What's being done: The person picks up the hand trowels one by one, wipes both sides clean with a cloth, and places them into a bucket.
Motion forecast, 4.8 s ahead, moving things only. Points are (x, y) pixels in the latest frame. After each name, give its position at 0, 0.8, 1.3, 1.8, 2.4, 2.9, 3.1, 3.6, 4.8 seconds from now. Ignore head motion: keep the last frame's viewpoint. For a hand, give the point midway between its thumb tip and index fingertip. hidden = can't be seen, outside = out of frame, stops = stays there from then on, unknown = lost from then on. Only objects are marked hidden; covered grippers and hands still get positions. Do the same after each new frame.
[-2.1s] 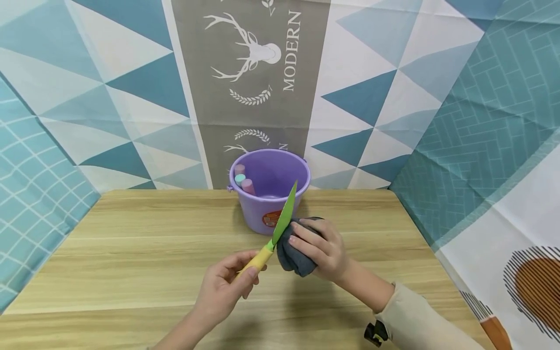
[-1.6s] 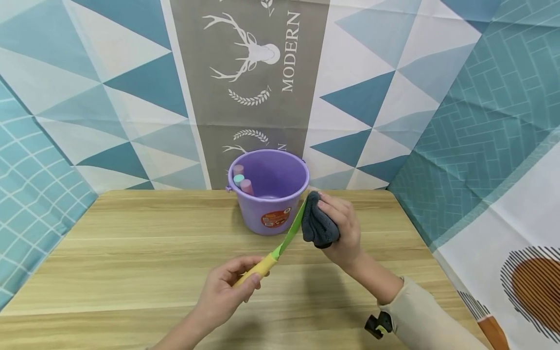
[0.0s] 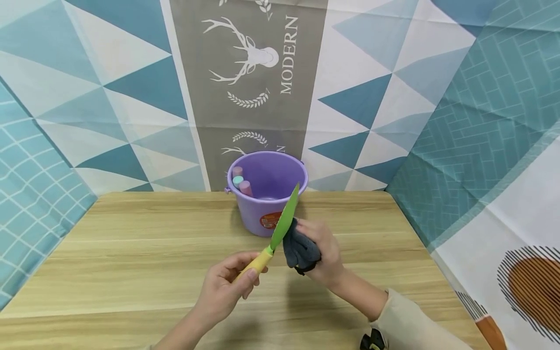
green hand trowel with yellow handle: (273, 245) (272, 240) (269, 237) (263, 231) (261, 228) (263, 230) (263, 230) (262, 224) (256, 203)
dark gray cloth: (301, 248) (298, 243) (295, 250) (304, 254) (307, 255) stops
left hand: (254, 265) (255, 262) (251, 260) (244, 254) (239, 250) (239, 249) (237, 248) (230, 240) (228, 207)
right hand: (290, 240) (291, 236) (283, 247) (284, 258) (288, 258) stops

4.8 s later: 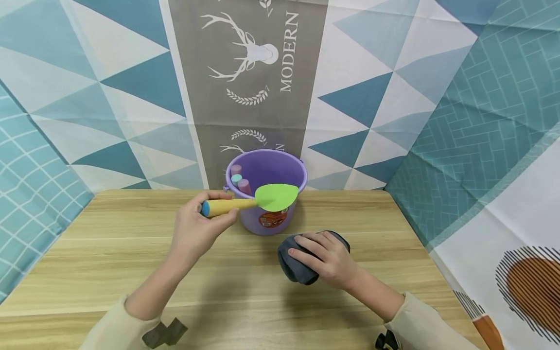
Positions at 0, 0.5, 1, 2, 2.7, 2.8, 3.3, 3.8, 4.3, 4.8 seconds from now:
green hand trowel with yellow handle: (255, 202) (248, 192) (247, 185) (253, 185) (255, 183) (255, 183) stops
left hand: (227, 206) (227, 191) (231, 179) (245, 179) (252, 181) (253, 181) stops

